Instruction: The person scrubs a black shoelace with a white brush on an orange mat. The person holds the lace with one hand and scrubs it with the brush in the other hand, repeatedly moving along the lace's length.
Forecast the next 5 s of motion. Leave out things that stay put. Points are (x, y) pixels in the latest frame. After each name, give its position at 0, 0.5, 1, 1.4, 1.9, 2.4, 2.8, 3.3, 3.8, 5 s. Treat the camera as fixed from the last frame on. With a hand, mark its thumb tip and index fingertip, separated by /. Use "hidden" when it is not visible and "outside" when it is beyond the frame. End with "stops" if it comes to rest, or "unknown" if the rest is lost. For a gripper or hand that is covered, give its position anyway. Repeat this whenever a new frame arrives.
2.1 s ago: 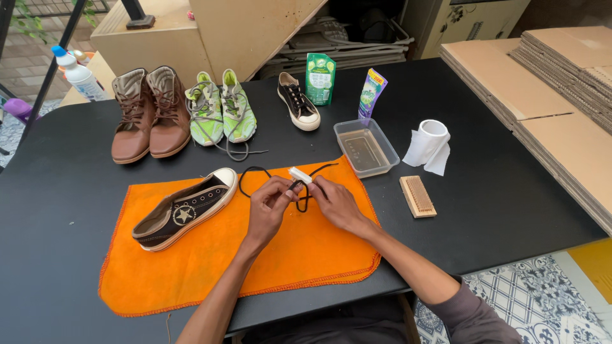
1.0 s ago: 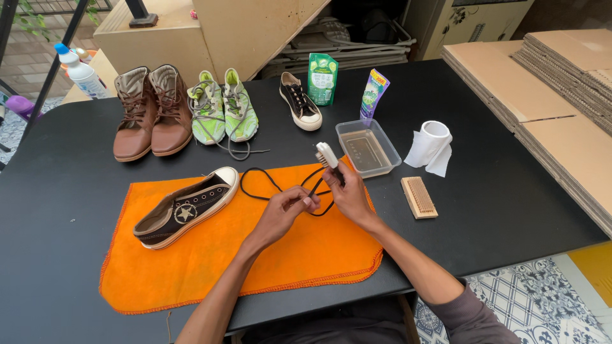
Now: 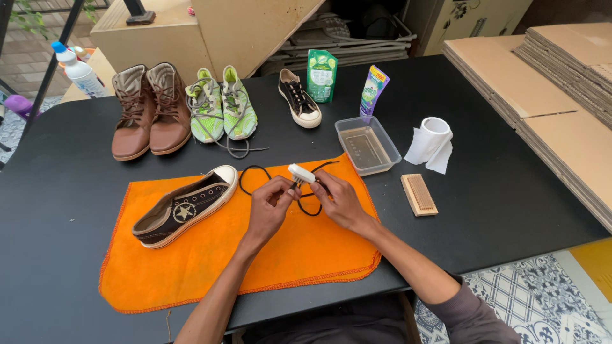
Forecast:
white brush with black handle: (307, 177) (307, 176) (310, 172) (307, 176) (348, 147) (308, 173) (306, 174) (307, 175) (313, 169) (306, 174)
black shoelace: (294, 186) (295, 184) (296, 184) (295, 183) (285, 171) (298, 186) (298, 187) (297, 187) (299, 184) (294, 184)
left hand: (293, 190)/(299, 199) (292, 189)/(299, 197) (292, 190)/(300, 197) (292, 189)/(301, 196) (281, 181)/(290, 189) (297, 191)/(304, 199) stops
right hand: (310, 181)/(311, 187) (311, 180)/(313, 187) (315, 179)/(317, 189) (310, 182)/(313, 188) (352, 158)/(339, 167) (312, 179)/(314, 188) (310, 181)/(314, 192) (309, 180)/(313, 189) (315, 177)/(318, 184) (308, 181)/(312, 187)

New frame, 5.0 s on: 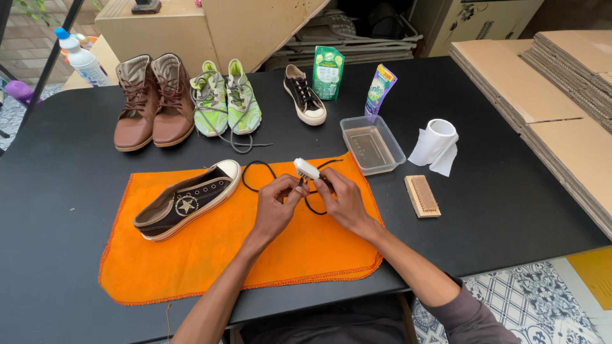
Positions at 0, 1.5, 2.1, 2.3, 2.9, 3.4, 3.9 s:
white brush with black handle: (312, 172) (303, 162) (302, 135) (312, 142) (315, 152) (311, 155) (314, 158)
black shoelace: (300, 183) (301, 183) (294, 172) (295, 174) (293, 174) (289, 172) (294, 177)
left hand: (301, 186)/(307, 195) (299, 185)/(307, 195) (294, 177)/(303, 185) (292, 182)/(299, 190) (283, 178)/(293, 181) (284, 172)/(293, 173) (301, 187)/(304, 185)
right hand: (315, 180)/(318, 186) (301, 173)/(301, 177) (307, 145)/(307, 148) (306, 157)/(312, 156) (318, 158)/(314, 166) (312, 157)/(304, 164) (316, 163)/(314, 174)

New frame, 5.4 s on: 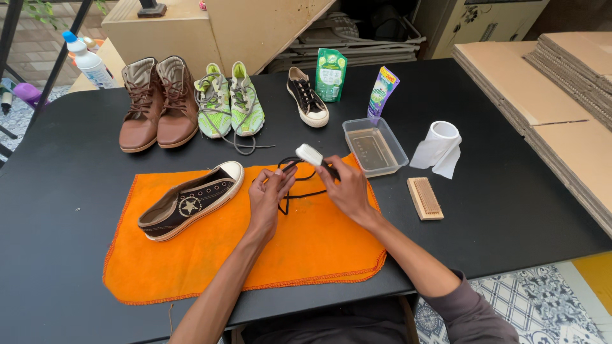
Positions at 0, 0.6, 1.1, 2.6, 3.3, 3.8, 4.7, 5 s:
white brush with black handle: (315, 159) (300, 169) (308, 161) (303, 167) (316, 161) (331, 149) (324, 152) (314, 157)
black shoelace: (288, 174) (288, 188) (287, 179) (289, 183) (298, 184) (310, 181) (295, 172) (295, 173)
left hand: (281, 170)/(280, 181) (285, 170)/(284, 181) (286, 171)/(285, 184) (285, 170)/(286, 181) (306, 178)/(309, 188) (305, 184)/(313, 190) (297, 174)/(299, 184) (298, 176)/(299, 183)
right hand: (316, 168)/(321, 167) (303, 176)/(308, 175) (309, 169)/(314, 172) (306, 175)/(312, 175) (310, 173)/(313, 175) (331, 160)/(332, 165) (332, 160)/(328, 155) (319, 166)/(318, 160)

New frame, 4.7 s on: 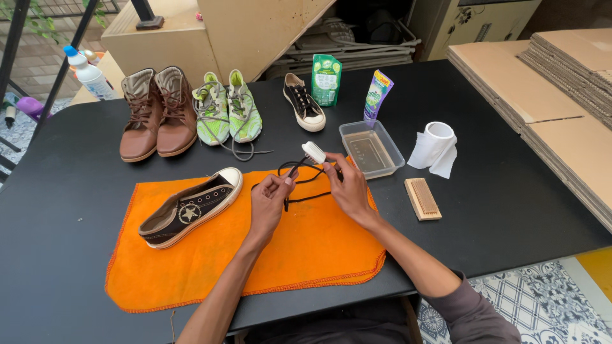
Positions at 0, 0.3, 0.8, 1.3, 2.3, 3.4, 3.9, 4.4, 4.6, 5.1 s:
white brush with black handle: (318, 156) (308, 162) (317, 158) (313, 163) (310, 162) (304, 168) (311, 162) (313, 163) (308, 166) (315, 163)
right hand: (327, 164)/(322, 159) (314, 170)/(313, 164) (321, 165)/(320, 157) (319, 170)/(317, 163) (314, 170)/(314, 163) (311, 173)/(307, 169) (317, 169)/(316, 162) (319, 171)/(316, 166) (314, 172)/(311, 169) (321, 171)/(318, 166)

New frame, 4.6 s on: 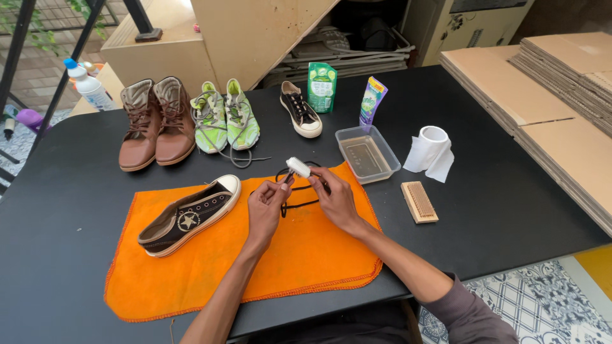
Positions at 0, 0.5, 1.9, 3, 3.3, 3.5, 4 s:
white brush with black handle: (304, 171) (310, 168) (330, 155) (311, 168) (307, 167) (307, 172) (305, 172)
black shoelace: (287, 183) (285, 181) (306, 194) (289, 186) stops
left hand: (287, 185)/(290, 191) (284, 184)/(287, 189) (307, 201)/(314, 202) (290, 194)/(292, 200) stops
right hand: (310, 177)/(307, 174) (316, 176)/(314, 171) (326, 167)/(325, 172) (318, 174)/(311, 168) (314, 175)/(311, 168) (313, 179)/(308, 171) (310, 180)/(307, 172)

